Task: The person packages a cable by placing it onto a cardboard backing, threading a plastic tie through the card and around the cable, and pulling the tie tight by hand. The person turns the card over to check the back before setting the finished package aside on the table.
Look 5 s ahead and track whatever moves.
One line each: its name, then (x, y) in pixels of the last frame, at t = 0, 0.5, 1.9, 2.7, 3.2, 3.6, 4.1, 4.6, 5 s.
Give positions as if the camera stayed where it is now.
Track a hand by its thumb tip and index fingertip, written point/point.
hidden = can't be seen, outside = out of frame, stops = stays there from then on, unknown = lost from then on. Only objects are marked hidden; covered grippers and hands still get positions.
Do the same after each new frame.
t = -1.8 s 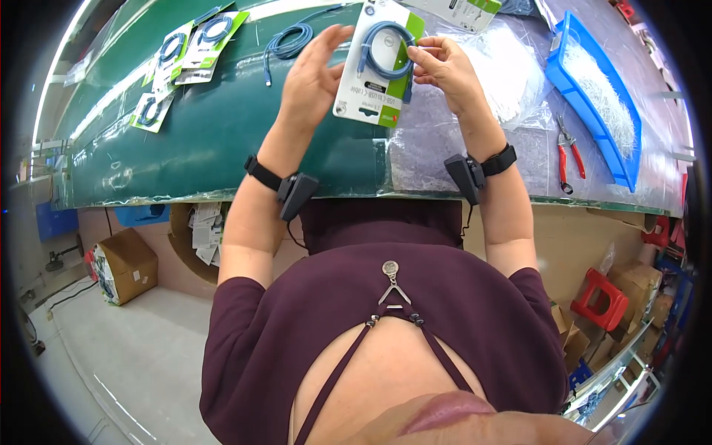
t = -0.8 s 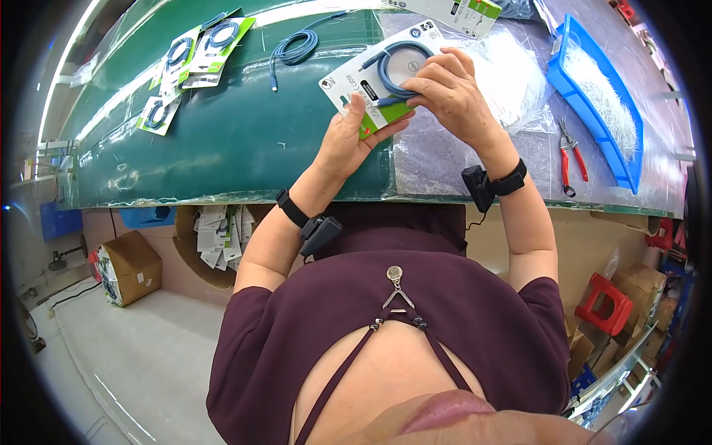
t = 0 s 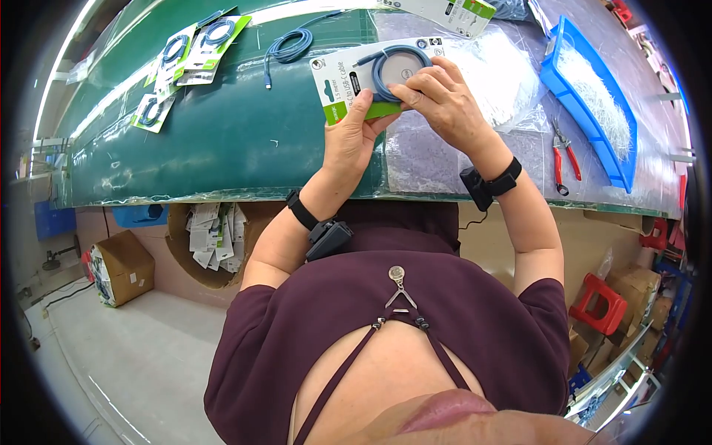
white and green cardboard backing card: (378, 78) (357, 57) (381, 37) (383, 39) (392, 51) (416, 70) (401, 68) (392, 71) (410, 67)
coiled blue USB cable: (399, 72) (367, 47) (361, 33) (362, 37) (375, 45) (414, 65) (407, 62) (414, 64) (436, 68)
white plastic zip tie: hidden hidden (406, 82) (403, 80) (393, 80) (405, 93) (416, 106) hidden hidden
left hand: (366, 92)/(369, 78) (337, 68)/(338, 54) (365, 73)/(378, 64) (364, 76)/(376, 69) (361, 76)/(377, 72) (375, 83)/(389, 80) (374, 82)/(381, 75) (379, 86)/(384, 73) (390, 89)/(391, 69)
right hand: (413, 102)/(396, 86) (499, 103)/(507, 87) (429, 95)/(431, 95) (426, 95)/(428, 95) (417, 96)/(416, 95) (428, 102)/(429, 89) (450, 100)/(459, 84) (429, 97)/(416, 80) (436, 112)/(430, 107)

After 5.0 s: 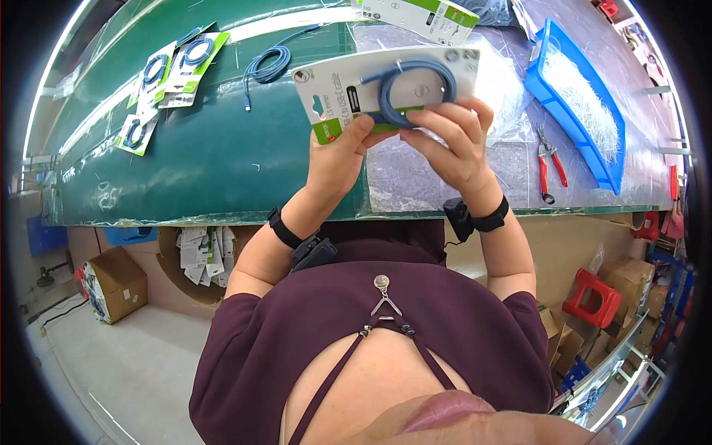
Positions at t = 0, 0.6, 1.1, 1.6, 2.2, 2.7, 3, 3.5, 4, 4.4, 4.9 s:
white and green cardboard backing card: (387, 92) (429, 153) (437, 158) (442, 151) (438, 145) (400, 98) (387, 86) (387, 84) (383, 83) (385, 86) (382, 89)
coiled blue USB cable: (414, 92) hidden hidden hidden hidden (433, 105) (418, 93) stops
white plastic zip tie: hidden hidden hidden hidden hidden (442, 129) (439, 103) (420, 111) (416, 114) (416, 116) (409, 119)
left hand: (366, 117)/(367, 95) (399, 164)/(405, 131) (394, 163)/(405, 135) (398, 157)/(412, 127) (404, 150)/(416, 122) (371, 120)/(363, 97) (362, 112)/(348, 78) (361, 107)/(345, 75) (358, 109)/(344, 77) (361, 109)/(348, 77) (361, 114)/(350, 87)
right hand: (415, 138)/(408, 134) (413, 147)/(414, 134) (407, 150)/(415, 135) (409, 161)/(408, 146) (422, 166)/(428, 162) (440, 140)/(456, 133) (439, 126)/(450, 113) (440, 135)/(440, 116) (440, 142)/(438, 119) (439, 142)/(439, 125) (435, 138)/(431, 123)

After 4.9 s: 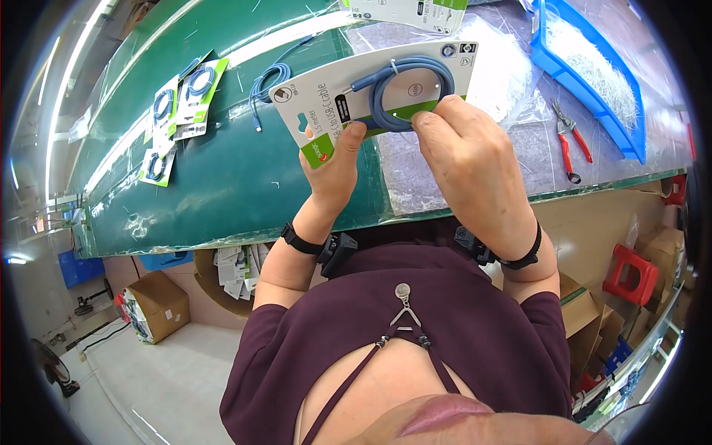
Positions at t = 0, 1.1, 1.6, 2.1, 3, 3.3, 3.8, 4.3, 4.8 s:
white and green cardboard backing card: (374, 95) (374, 106) (373, 105) (375, 98) (380, 111) (392, 135) (379, 112) (380, 114) (355, 91)
coiled blue USB cable: (409, 93) (409, 101) (410, 99) (406, 93) (401, 110) (418, 145) (400, 108) (400, 114) (373, 86)
white plastic zip tie: (405, 121) (399, 127) (399, 126) (391, 128) (394, 143) (404, 171) (393, 137) (392, 143) (368, 109)
left hand: (357, 124)/(342, 98) (361, 135)/(349, 120) (361, 136)/(349, 121) (357, 134)/(336, 111) (340, 135)/(343, 107) (329, 144)/(332, 112) (337, 130)/(350, 106) (323, 131)/(360, 111) (317, 100)/(342, 91)
right hand: (436, 137)/(428, 122) (425, 141)/(418, 129) (422, 136)/(417, 126) (425, 122)/(423, 116) (403, 130)/(409, 94) (405, 128)/(406, 103) (406, 121)/(406, 94) (391, 120)/(391, 92) (435, 73)/(440, 55)

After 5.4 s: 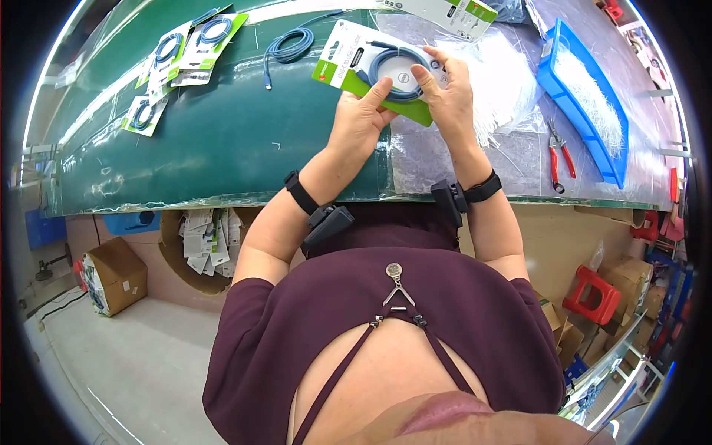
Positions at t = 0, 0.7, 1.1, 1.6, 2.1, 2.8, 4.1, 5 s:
white and green cardboard backing card: (380, 71) (397, 82) (371, 64) (391, 64) (390, 62) (413, 76) (403, 40) (372, 35)
coiled blue USB cable: (398, 75) (411, 82) (394, 76) (404, 76) (397, 70) (415, 86) (389, 23) (353, 21)
white plastic zip tie: hidden hidden hidden (383, 82) (372, 72) (392, 81) (425, 64) (400, 56)
white plastic zip tie: hidden hidden hidden hidden hidden (515, 129) (433, 89) (387, 71)
left hand: (382, 76)/(384, 67) (405, 100)/(399, 79) (390, 91)/(382, 71) (393, 85)/(387, 71) (394, 89)/(392, 76) (413, 107)/(412, 90) (388, 65)/(387, 71) (365, 66)/(358, 70)
right hand: (417, 67)/(431, 51) (408, 81)/(431, 48) (409, 86)/(418, 59) (427, 74)/(420, 68) (499, 119)/(495, 116) (518, 132)/(523, 130) (445, 97)/(446, 87) (415, 79)/(412, 72)

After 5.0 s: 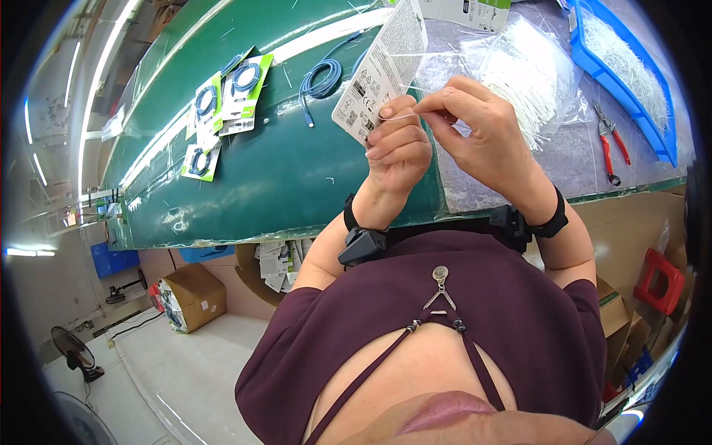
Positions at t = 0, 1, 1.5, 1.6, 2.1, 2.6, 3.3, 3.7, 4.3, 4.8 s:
white and green cardboard backing card: (382, 73) (383, 79) (385, 81) (386, 81) (411, 78) (398, 71) (406, 76) (484, 166) (485, 203) (490, 222)
coiled blue USB cable: (358, 65) (361, 72) (365, 75) (366, 74) (407, 78) (413, 82) (423, 100) hidden hidden hidden
white plastic zip tie: (416, 89) (416, 97) (417, 101) (417, 101) (388, 88) (386, 93) (404, 111) (418, 126) (409, 149) (415, 171)
left hand: (384, 107)/(379, 114) (384, 115)/(380, 121) (386, 119)/(383, 125) (387, 119)/(384, 125) (396, 102)/(418, 99) (418, 106)/(413, 84) (419, 124)/(406, 98) (433, 142)/(426, 118) (451, 160)/(441, 133) (452, 172)/(448, 150)
right hand: (435, 113)/(429, 107) (435, 118)/(429, 113) (438, 121)/(432, 116) (437, 123)/(431, 118) (441, 113)/(435, 99) (472, 102)/(475, 80) (448, 150)/(435, 135) (494, 144)/(473, 120) (497, 160)/(472, 134) (480, 178)/(455, 153)

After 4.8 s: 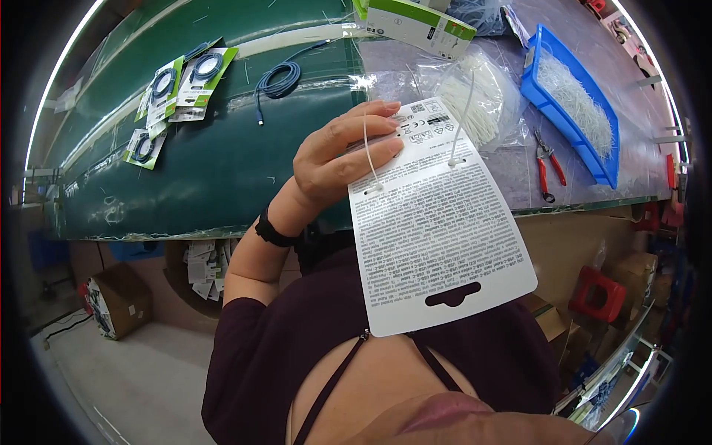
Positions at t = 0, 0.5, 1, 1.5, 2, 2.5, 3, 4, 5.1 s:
white and green cardboard backing card: (436, 211) (435, 226) (436, 228) (366, 66) (358, 67) (361, 64) (365, 64) (357, 66) (371, 87)
coiled blue USB cable: hidden hidden hidden (381, 83) (373, 83) (374, 84) (376, 85) (371, 88) (380, 101)
white plastic zip tie: (369, 161) (371, 181) (371, 169) (348, 92) (346, 91) (350, 96) stops
white plastic zip tie: hidden hidden hidden (397, 125) (390, 106) (380, 111) (379, 112) (377, 121) (388, 131)
left hand: (401, 167)/(404, 143) (401, 174)/(407, 157) (406, 183)/(404, 157) (377, 113)/(369, 93) (373, 110)/(365, 91) (373, 114)/(365, 97) (374, 116)/(366, 98) (369, 121)/(362, 102) (372, 125)/(373, 105)
right hand: (422, 182)/(399, 161) (403, 203)/(380, 185) (402, 157)/(376, 139) (429, 136)/(433, 125) (406, 114)/(408, 109) (398, 117)/(396, 109) (395, 119)/(393, 110) (408, 112)/(404, 103) (396, 135)/(396, 113)

